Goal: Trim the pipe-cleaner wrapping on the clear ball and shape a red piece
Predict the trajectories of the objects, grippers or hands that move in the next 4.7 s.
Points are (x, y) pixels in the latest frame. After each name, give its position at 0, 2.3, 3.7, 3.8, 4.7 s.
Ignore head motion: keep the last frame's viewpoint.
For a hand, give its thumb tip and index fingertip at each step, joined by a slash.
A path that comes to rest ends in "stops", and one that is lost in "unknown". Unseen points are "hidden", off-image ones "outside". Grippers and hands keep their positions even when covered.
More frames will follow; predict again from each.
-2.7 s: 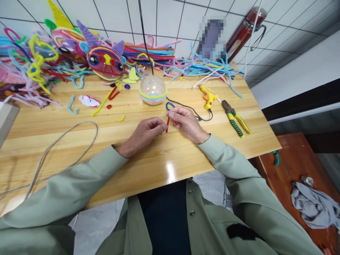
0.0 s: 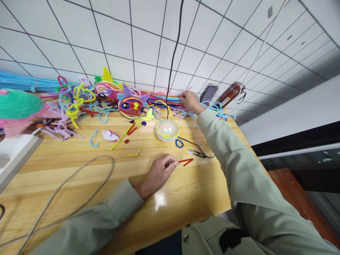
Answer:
V-shaped red pipe cleaner: (188, 161) hidden (208, 159) (207, 159) (193, 151)
light blue pipe cleaner: hidden (210, 86) (205, 180) (204, 179) (185, 160)
right hand: (182, 99)/(180, 99) (235, 87)/(231, 88) (193, 167)/(189, 159) (190, 166)/(188, 160) (183, 162)/(182, 157)

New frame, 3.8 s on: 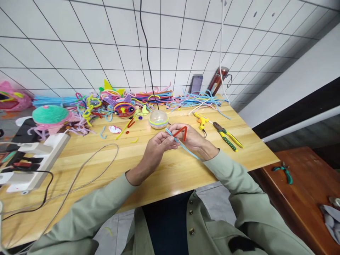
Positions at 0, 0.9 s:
V-shaped red pipe cleaner: (183, 129) (175, 127)
light blue pipe cleaner: (183, 145) (169, 135)
left hand: (176, 136)/(172, 140) (168, 132)/(164, 139)

